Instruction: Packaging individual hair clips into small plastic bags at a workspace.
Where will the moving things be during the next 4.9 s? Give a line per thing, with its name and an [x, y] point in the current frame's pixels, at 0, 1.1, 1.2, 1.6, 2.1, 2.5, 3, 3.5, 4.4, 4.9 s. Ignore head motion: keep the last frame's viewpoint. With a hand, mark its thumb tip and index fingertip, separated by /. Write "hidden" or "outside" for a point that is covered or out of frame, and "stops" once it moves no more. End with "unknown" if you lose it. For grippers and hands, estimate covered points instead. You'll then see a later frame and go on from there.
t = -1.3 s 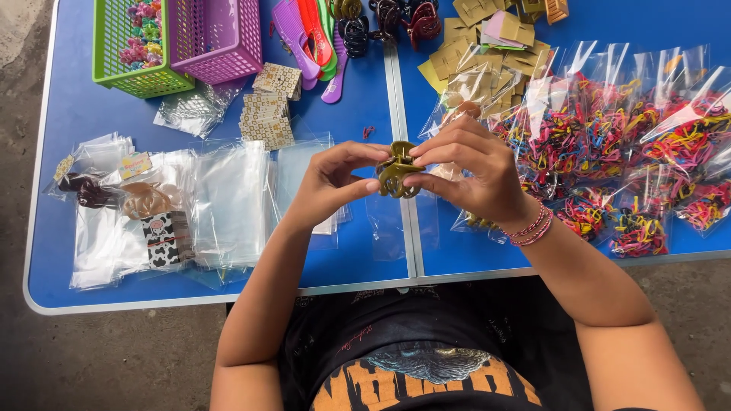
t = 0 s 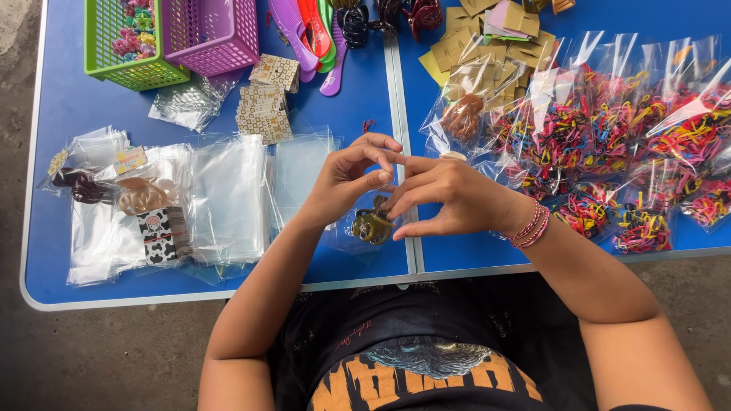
olive-gold claw hair clip: [371, 224] [365, 143] [364, 145] [362, 148] [363, 157] [350, 134] [424, 167] [402, 168] [386, 176] [393, 180]
small clear plastic bag: [368, 217] [382, 144] [382, 146] [383, 150] [396, 160] [374, 113] [417, 142] [400, 143] [378, 145] [388, 149]
left hand: [392, 174]/[393, 172] [380, 166]/[366, 125] [377, 166]/[363, 117] [382, 173]/[370, 131] [393, 188]/[385, 141] [368, 154]/[358, 117] [396, 172]/[397, 148] [371, 143]/[370, 139] [382, 150]/[392, 132] [390, 155]/[398, 147]
right hand: [387, 240]/[387, 224] [399, 205]/[394, 175] [393, 209]/[389, 176] [398, 199]/[386, 177] [401, 194]/[389, 177] [443, 119]/[451, 96] [434, 132]/[429, 119] [433, 131]/[431, 123] [455, 109]/[457, 98] [467, 99]/[477, 80]

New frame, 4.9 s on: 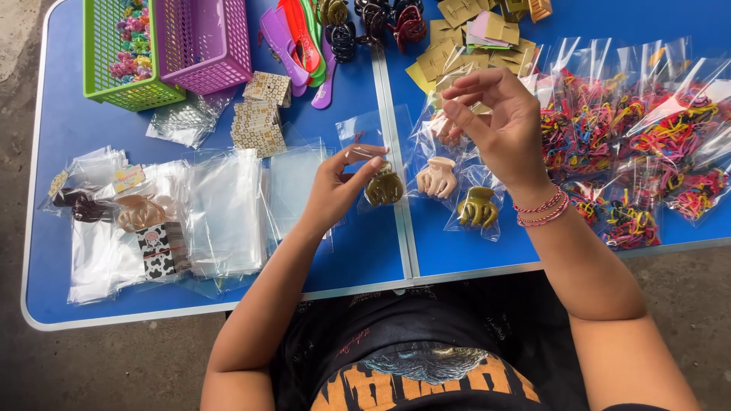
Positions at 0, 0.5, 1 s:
olive-gold claw hair clip: [383, 186] [395, 187] [396, 174]
small clear plastic bag: [377, 156] [394, 164] [401, 157]
left hand: [379, 163]/[386, 155] [380, 164]/[380, 143] [357, 155]/[355, 135]
right hand: [447, 106]/[456, 88] [439, 113]/[443, 101] [454, 100]/[462, 95]

